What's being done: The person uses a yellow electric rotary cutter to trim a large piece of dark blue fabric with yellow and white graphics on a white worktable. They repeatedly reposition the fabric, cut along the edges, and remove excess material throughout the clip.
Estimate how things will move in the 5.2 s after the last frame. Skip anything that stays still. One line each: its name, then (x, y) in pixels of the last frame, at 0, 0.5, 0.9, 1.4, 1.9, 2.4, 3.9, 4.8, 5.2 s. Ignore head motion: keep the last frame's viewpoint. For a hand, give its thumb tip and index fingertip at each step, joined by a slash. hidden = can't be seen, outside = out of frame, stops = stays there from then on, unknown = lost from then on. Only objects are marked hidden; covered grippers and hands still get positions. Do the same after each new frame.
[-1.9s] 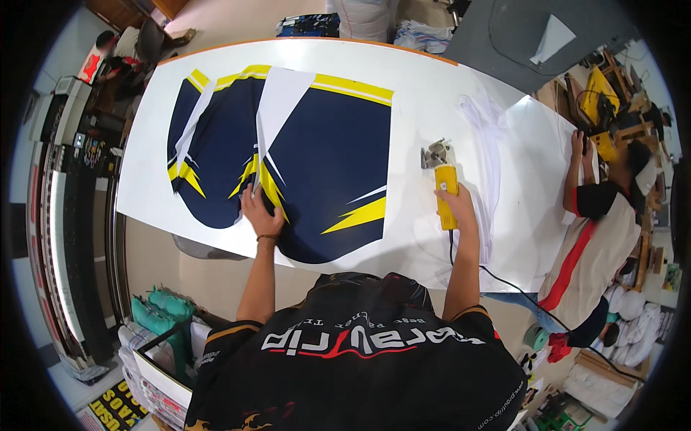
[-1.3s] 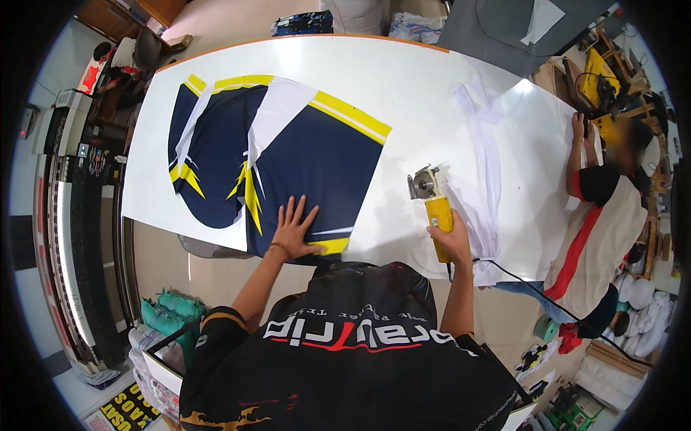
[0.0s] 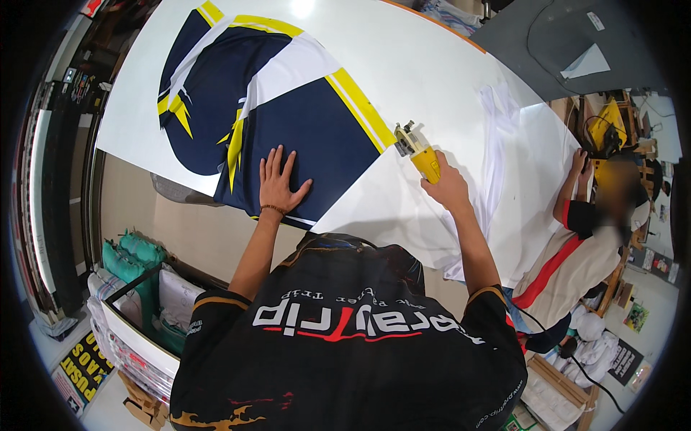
yellow electric rotary cutter: (422, 159) (415, 143) (405, 127) (397, 114) (384, 95) (372, 78) (471, 137) (483, 170) (483, 170)
large navy, yellow and white fabric: (262, 119) (262, 119) (262, 119) (262, 119) (262, 119) (262, 119) (254, 114) (247, 186) (303, 103)
right hand: (425, 182)/(437, 152) (420, 168)/(430, 135) (410, 151)/(420, 118) (402, 136)/(411, 104) (389, 116)/(397, 88) (377, 99)/(385, 74) (452, 152)/(470, 144) (387, 154)/(381, 135) (539, 70)/(540, 50)

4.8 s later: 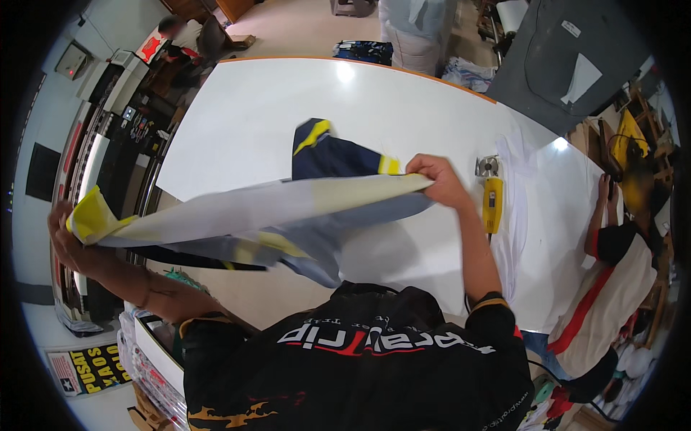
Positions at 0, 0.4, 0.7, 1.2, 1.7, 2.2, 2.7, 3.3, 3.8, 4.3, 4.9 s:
yellow electric rotary cutter: (491, 198) (491, 198) (491, 198) (491, 198) (491, 198) (494, 197) (494, 201) (468, 208) (428, 258) (405, 264) (424, 272)
large navy, yellow and white fabric: (286, 210) (335, 155) (335, 131) (365, 106) (350, 150) (350, 163) (345, 162) (348, 168) stops
left hand: (61, 224)/(62, 197) (135, 140)/(128, 108) (148, 86)/(144, 75) (136, 147)/(132, 138) (199, 169)/(200, 160) (286, 187)/(271, 168) (272, 198)/(253, 181) (271, 209)/(246, 186) (300, 217)/(279, 195) (291, 215)/(274, 195) (289, 216)/(267, 192)
right hand: (407, 197)/(401, 181) (529, 97)/(526, 77) (516, 71)/(509, 67) (543, 170)/(541, 140) (445, 224)/(444, 207) (495, 205)/(509, 204) (492, 200)/(492, 200) (466, 218)/(479, 221) (425, 282)/(445, 274) (404, 293)/(424, 283) (424, 302)/(446, 286)

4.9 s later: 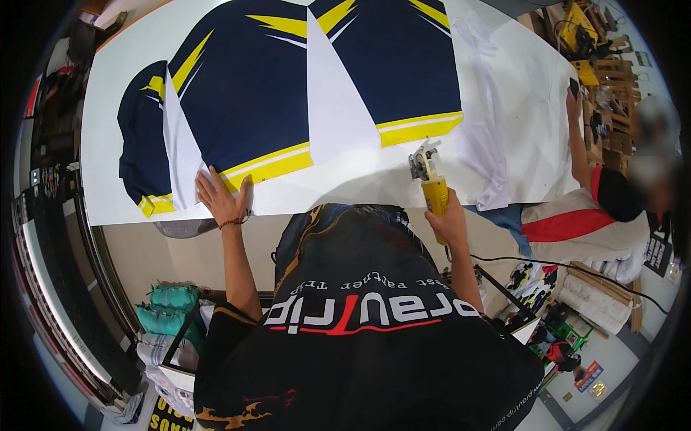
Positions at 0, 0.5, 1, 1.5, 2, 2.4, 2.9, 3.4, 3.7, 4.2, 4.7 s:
yellow electric rotary cutter: (433, 190) (401, 188) (398, 177) (401, 166) (404, 158) (400, 144) (383, 109) (361, 63) (348, 40) (329, 12) (348, 6)
left hand: (245, 179)/(210, 166) (253, 176)/(223, 160) stops
right hand: (428, 212)/(443, 189) (394, 209)/(415, 187) (394, 199)/(415, 180) (399, 188)/(418, 167) (406, 180)/(419, 156) (404, 167)/(417, 142) (391, 134)/(404, 111) (368, 89)/(385, 69) (355, 64)/(372, 44) (336, 33)/(352, 17) (347, 25)/(355, 18)

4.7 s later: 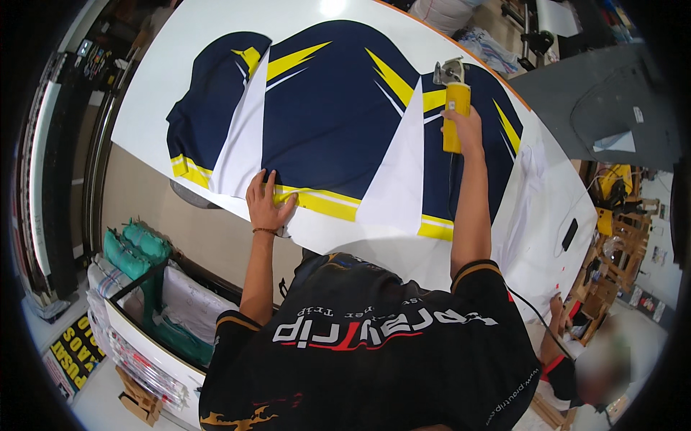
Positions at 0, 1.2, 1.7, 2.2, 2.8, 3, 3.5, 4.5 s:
yellow electric rotary cutter: (457, 101) (472, 281) (468, 261) (437, 267) (438, 257) (439, 256) (443, 251) (458, 220)
large navy, yellow and white fabric: (340, 134) (267, 98) stops
navy sleeve panel with yellow cuff: (480, 156) (427, 167) (402, 173) (391, 154) stops
left hand: (293, 195)/(274, 172) (372, 193)/(358, 166) (392, 165)/(395, 131) (401, 189)/(404, 152) (403, 198)/(410, 164) unknown
right hand: (443, 113)/(451, 107) (456, 284)/(461, 279) (450, 266)/(459, 259) (419, 281)/(439, 273) (421, 267)/(440, 264) (421, 267)/(441, 264) (425, 263)/(445, 259) (443, 234)/(460, 229)

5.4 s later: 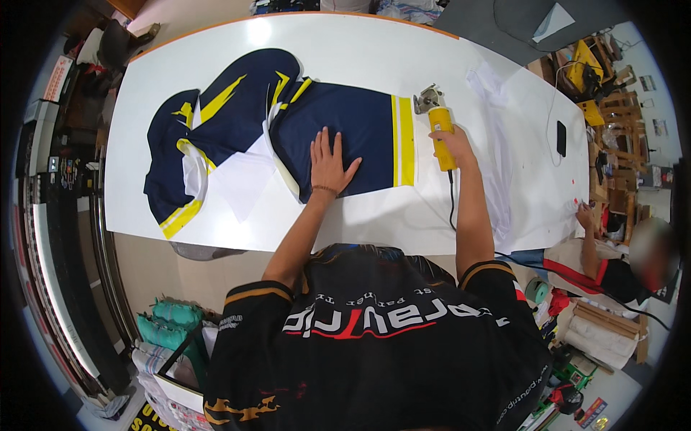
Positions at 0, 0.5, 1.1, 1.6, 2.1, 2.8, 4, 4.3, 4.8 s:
yellow electric rotary cutter: (438, 123) (447, 106) (447, 113) stops
navy sleeve panel with yellow cuff: (341, 137) (336, 138) (337, 138) (337, 138) (337, 138) (337, 138) (338, 137) (338, 141) (440, 203)
white fabric scraps: (494, 151) (494, 151) (494, 151) (488, 158) (521, 156) (533, 366) (433, 263) (425, 274) (425, 274)
left hand: (359, 160)/(338, 134) (343, 160)/(329, 141) (340, 157)/(329, 140) (337, 157)/(326, 140) (336, 158)/(326, 140) (338, 156)/(329, 140) (331, 152)/(327, 143) (341, 162)/(338, 155) (392, 205)/(397, 188)
right hand: (431, 134)/(437, 132) (444, 116)/(449, 119) (409, 193)/(403, 184) (489, 192)/(501, 186) (550, 183)/(551, 172) (591, 330)/(599, 326) (422, 279)/(424, 277) (418, 258)/(428, 252) (445, 193)/(449, 180)

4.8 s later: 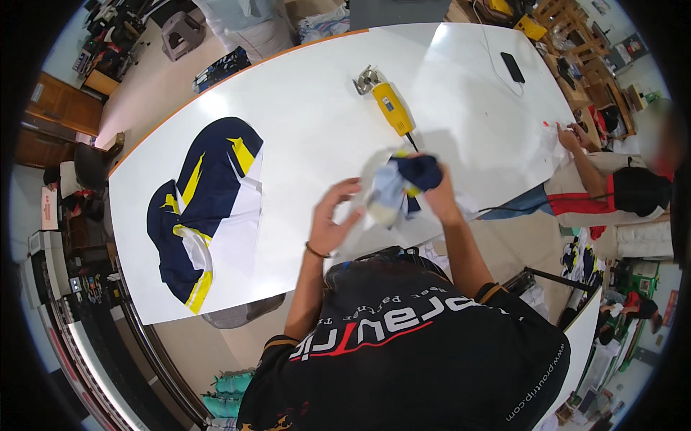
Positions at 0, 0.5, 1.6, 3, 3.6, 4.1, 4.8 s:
large navy, yellow and white fabric: (205, 212) (205, 212) (238, 211) (267, 218) (293, 206) (297, 205) (331, 165)
navy sleeve panel with yellow cuff: (402, 185) (454, 123) (443, 138) (308, 175) (154, 250) (149, 258) (149, 258)
left hand: (358, 207)/(356, 190) (259, 213)/(249, 207) (337, 175)/(327, 159) (327, 194)/(322, 173) (172, 252)/(160, 258) (316, 243)/(311, 234) (271, 228)/(262, 215)
right hand: (407, 175)/(406, 161) (459, 162)/(472, 167) (347, 195)/(349, 187) (346, 196)/(333, 175) (380, 204)/(393, 165) (395, 183)/(389, 175) (449, 106)/(453, 69)

